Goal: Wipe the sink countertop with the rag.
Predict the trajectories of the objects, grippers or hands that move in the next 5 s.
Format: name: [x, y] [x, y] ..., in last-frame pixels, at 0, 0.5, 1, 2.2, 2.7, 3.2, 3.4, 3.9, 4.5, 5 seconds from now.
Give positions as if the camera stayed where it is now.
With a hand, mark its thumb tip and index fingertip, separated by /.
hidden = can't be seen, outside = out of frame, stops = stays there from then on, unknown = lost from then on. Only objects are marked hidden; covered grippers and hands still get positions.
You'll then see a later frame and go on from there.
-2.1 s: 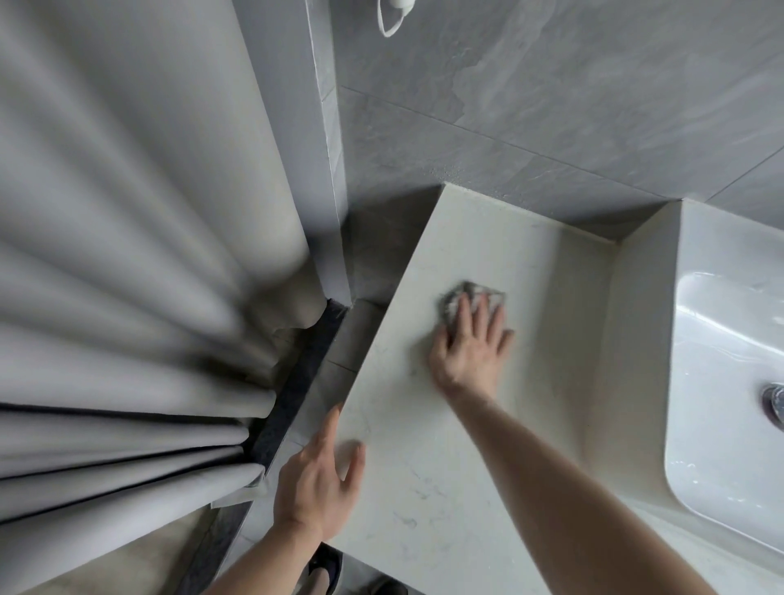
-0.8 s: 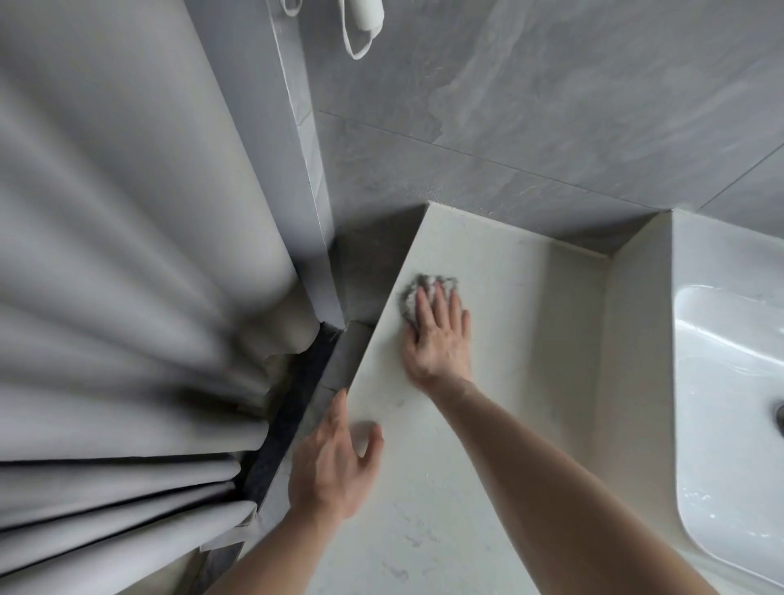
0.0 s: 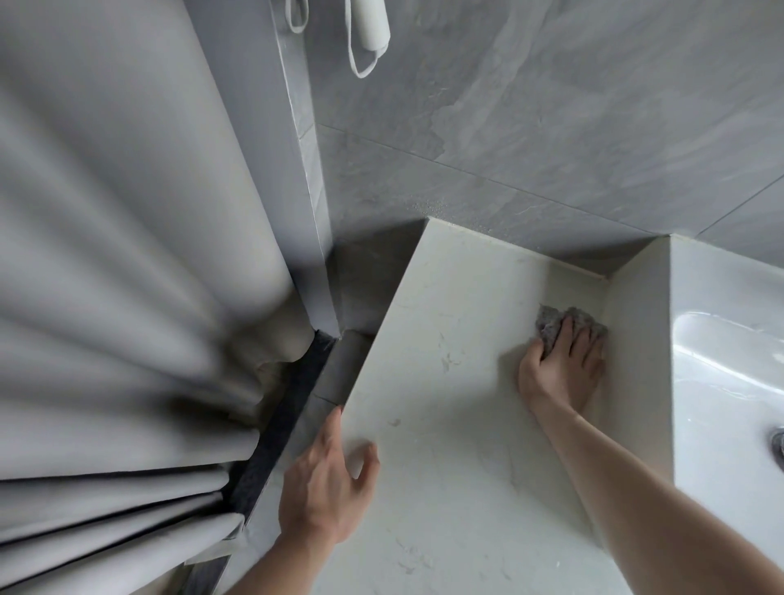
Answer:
small grey rag: [567, 326] [396, 316] [571, 315] [574, 294] [465, 242] [505, 262] [571, 281] [542, 266] [405, 293] [422, 409]
right hand: [539, 342]/[570, 325] [386, 346]/[392, 309] [545, 328]/[580, 311] [558, 311]/[585, 292] [441, 257]/[467, 239] [490, 279]/[509, 256] [553, 294]/[587, 281] [498, 268]/[543, 266] [396, 320]/[400, 287] [446, 445]/[421, 402]

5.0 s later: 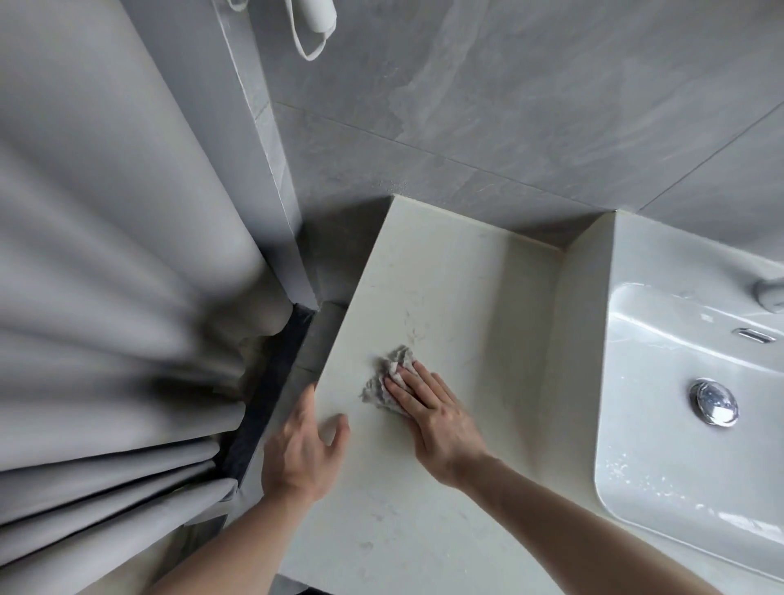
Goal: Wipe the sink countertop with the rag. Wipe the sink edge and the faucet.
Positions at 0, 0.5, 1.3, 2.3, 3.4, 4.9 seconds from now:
small grey rag: [391, 382] [491, 400] [540, 515] [607, 254] [634, 262] [592, 291]
left hand: [342, 413]/[308, 384] [342, 416]/[309, 388] [510, 508]/[537, 468] [611, 258]/[580, 258] [646, 276]/[631, 273] [640, 295]/[592, 305]
right hand: [413, 412]/[390, 376] [508, 470]/[495, 391] [594, 561]/[569, 533] [709, 530]/[677, 506] [704, 528]/[670, 526] [704, 529]/[663, 515]

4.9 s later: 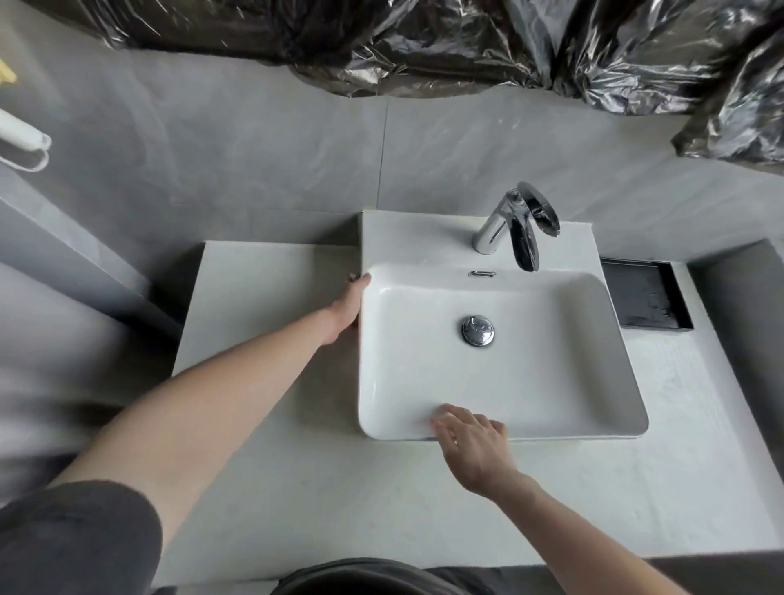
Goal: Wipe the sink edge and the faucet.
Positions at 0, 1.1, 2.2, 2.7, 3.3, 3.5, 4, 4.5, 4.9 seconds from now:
small grey rag: [354, 278] [424, 474] [452, 452] [406, 453] [493, 449] [421, 452] [582, 446] [567, 446] [642, 422]
left hand: [373, 273]/[370, 286] [420, 420]/[439, 480] [356, 402]/[362, 388] [359, 404]/[366, 392] [360, 404]/[369, 397] [360, 406]/[373, 393] [358, 405]/[372, 394] [361, 415]/[357, 389] [384, 432]/[344, 401]
right hand: [442, 424]/[432, 425] [427, 490]/[418, 471] [458, 452]/[461, 446] [413, 452]/[418, 445] [502, 450]/[507, 440] [426, 451]/[430, 441] [587, 455]/[585, 439] [569, 447]/[583, 442] [629, 437]/[622, 412]

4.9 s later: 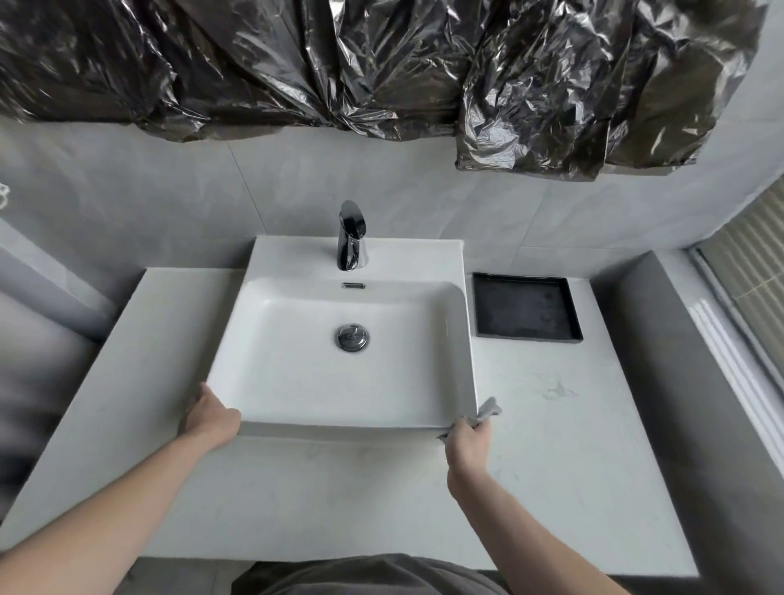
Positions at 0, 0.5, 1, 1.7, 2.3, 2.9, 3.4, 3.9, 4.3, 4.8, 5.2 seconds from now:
small grey rag: [478, 417] [470, 370] [471, 329] [464, 270] [383, 256] [459, 275] [471, 278] [470, 306] [473, 355] [475, 345] [479, 392]
left hand: [226, 416]/[198, 388] [231, 405]/[193, 377] [201, 397]/[199, 396] [200, 392]/[199, 391] [202, 393]/[201, 392] [205, 394]/[204, 394] [204, 398]/[202, 400] stops
right hand: [459, 430]/[465, 408] [469, 395]/[478, 353] [468, 347]/[473, 315] [462, 285]/[463, 264] [383, 288]/[376, 253] [460, 297]/[462, 276] [457, 289]/[451, 278] [467, 295]/[457, 299] [469, 360]/[466, 345] [468, 347]/[451, 342] [481, 399]/[469, 382]

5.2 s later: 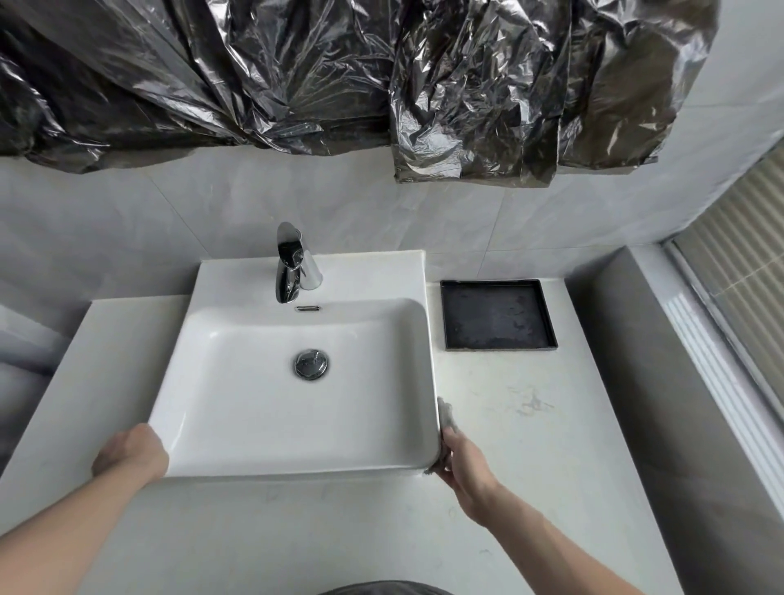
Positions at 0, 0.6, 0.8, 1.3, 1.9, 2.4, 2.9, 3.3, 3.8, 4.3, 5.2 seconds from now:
small grey rag: [443, 420] [443, 400] [444, 425] [423, 414] [424, 436] [270, 462] [135, 453] [167, 360] [263, 277] [214, 292] [190, 320]
left hand: [140, 457]/[139, 455] [142, 459]/[141, 452] [142, 459]/[142, 451] [135, 466]/[135, 457] [142, 459]/[143, 451] [147, 450]/[125, 464] [122, 453]/[149, 446] [144, 435]/[167, 421] [148, 421]/[169, 404] [141, 422]/[163, 409] [147, 423]/[170, 409]
right hand: [446, 427]/[433, 409] [429, 416]/[431, 382] [436, 452]/[421, 439] [424, 449]/[397, 432] [426, 475]/[403, 448] [284, 469]/[269, 476] [142, 448]/[131, 466] [178, 359]/[160, 364] [266, 301]/[260, 283] [232, 332]/[215, 292] [196, 332]/[188, 321]

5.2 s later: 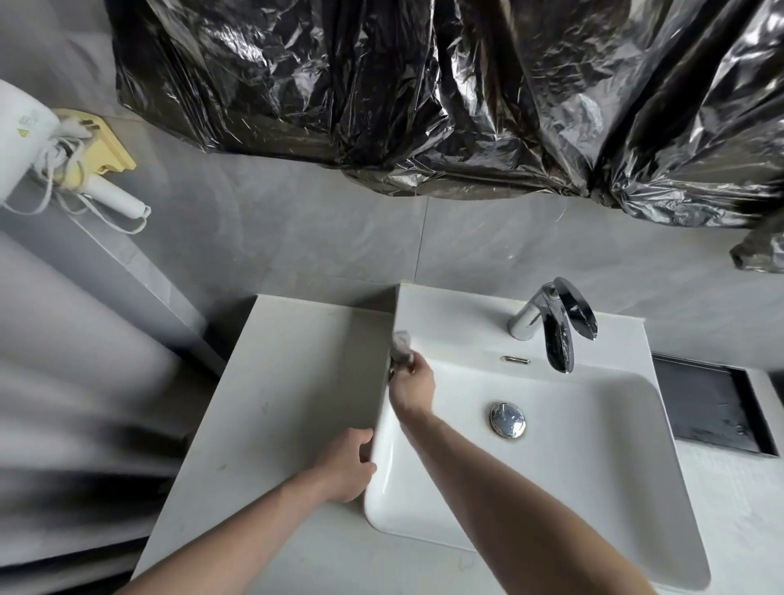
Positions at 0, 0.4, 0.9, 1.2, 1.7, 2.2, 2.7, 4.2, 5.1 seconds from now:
small grey rag: [401, 351] [394, 463] [574, 323] [561, 298] [575, 325] [532, 322] [542, 359] [546, 389] [514, 512]
right hand: [409, 366]/[396, 351] [408, 470]/[400, 480] [582, 337]/[559, 327] [570, 307]/[547, 293] [597, 383]/[576, 329] [537, 350]/[520, 327] [555, 386]/[537, 352] [556, 389]/[534, 369] [528, 513]/[511, 528]

